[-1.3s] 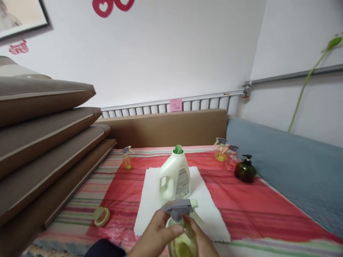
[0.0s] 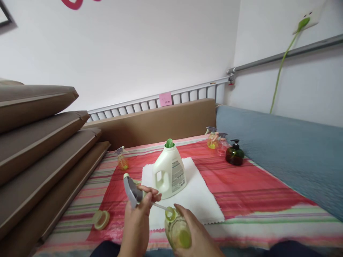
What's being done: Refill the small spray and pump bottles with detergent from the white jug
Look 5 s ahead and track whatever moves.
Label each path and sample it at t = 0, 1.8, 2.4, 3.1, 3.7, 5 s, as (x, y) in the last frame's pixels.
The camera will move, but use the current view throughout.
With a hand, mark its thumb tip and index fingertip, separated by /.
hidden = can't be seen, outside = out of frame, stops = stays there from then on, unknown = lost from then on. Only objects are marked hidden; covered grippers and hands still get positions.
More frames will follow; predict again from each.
white detergent jug: (170, 171) (166, 170) (173, 183) (173, 183) (173, 183) (168, 185)
clear yellow spray bottle: (177, 230) (218, 191) (214, 155) (212, 152) (210, 151) (208, 147)
grey trigger spray head: (133, 191) (144, 169) (154, 178) (158, 178) (160, 178) (162, 183)
left hand: (150, 192)/(147, 191) (157, 168)/(154, 159) (165, 180)/(163, 168) (168, 181)/(168, 167) (169, 183)/(169, 168) (169, 188)/(169, 173)
right hand: (181, 248)/(175, 204) (218, 198)/(216, 175) (217, 158)/(208, 145) (222, 151)/(203, 144) (217, 150)/(201, 145) (204, 154)/(195, 156)

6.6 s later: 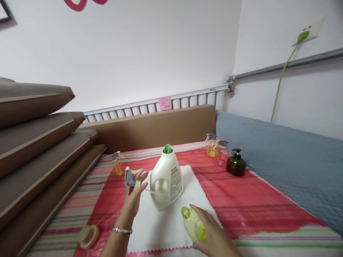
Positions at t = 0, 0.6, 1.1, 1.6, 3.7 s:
clear yellow spray bottle: (195, 225) (187, 224) (182, 229) (178, 229) (178, 251)
grey trigger spray head: (130, 180) (134, 182) (163, 201) (157, 198) (143, 205)
left hand: (146, 181)/(143, 171) (153, 193)/(151, 174) (182, 227)/(180, 195) (169, 204)/(173, 199) (157, 208)/(164, 217)
right hand: (202, 243)/(190, 206) (195, 242)/(183, 204) (185, 249)/(179, 205) (180, 249)/(177, 205) (191, 233)/(175, 238)

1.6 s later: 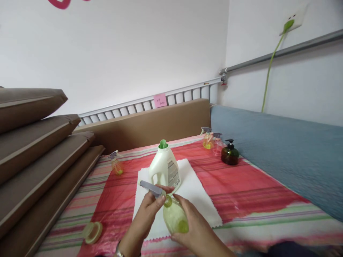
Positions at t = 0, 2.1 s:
clear yellow spray bottle: (175, 217) (175, 236)
grey trigger spray head: (153, 190) (140, 198)
left hand: (164, 195)/(168, 190) (154, 199)/(161, 207)
right hand: (178, 234)/(174, 195) (187, 219)/(172, 225)

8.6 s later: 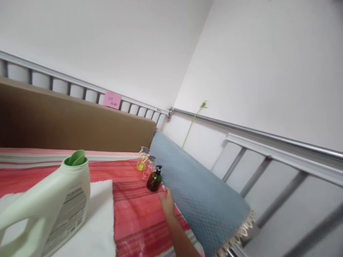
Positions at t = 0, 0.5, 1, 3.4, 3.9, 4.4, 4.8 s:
dark green pump bottle: (154, 181) (153, 181) (116, 234) hidden hidden hidden hidden
black pump head: (159, 169) (158, 169) (135, 197) hidden hidden hidden hidden
right hand: (160, 189)/(162, 186) (155, 171)/(156, 170) (127, 210)/(125, 201) unknown

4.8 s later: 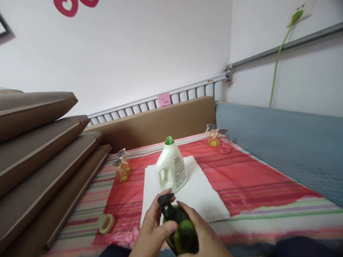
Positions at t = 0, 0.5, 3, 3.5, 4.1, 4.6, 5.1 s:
white detergent jug: (171, 167) (171, 167) (171, 175) (177, 173) stops
dark green pump bottle: (181, 231) (179, 231) hidden (210, 142) (207, 142) (205, 140) (204, 139)
black pump head: (167, 203) (146, 200) (158, 174) (165, 172) (166, 171) stops
left hand: (175, 221)/(170, 195) (155, 211)/(150, 197) (157, 176)/(159, 170) (159, 173)/(163, 169) stops

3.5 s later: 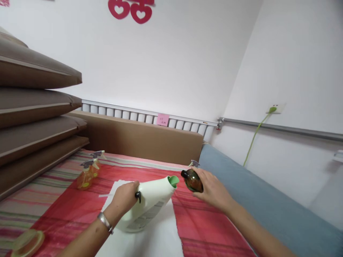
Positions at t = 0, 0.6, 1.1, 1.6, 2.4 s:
dark green pump bottle: (193, 181) (190, 179) (189, 176) (189, 175) (182, 173)
right hand: (196, 191)/(190, 168) (197, 188)/(183, 169) (196, 181)/(181, 169) (194, 179)/(180, 170) (184, 180)/(173, 177)

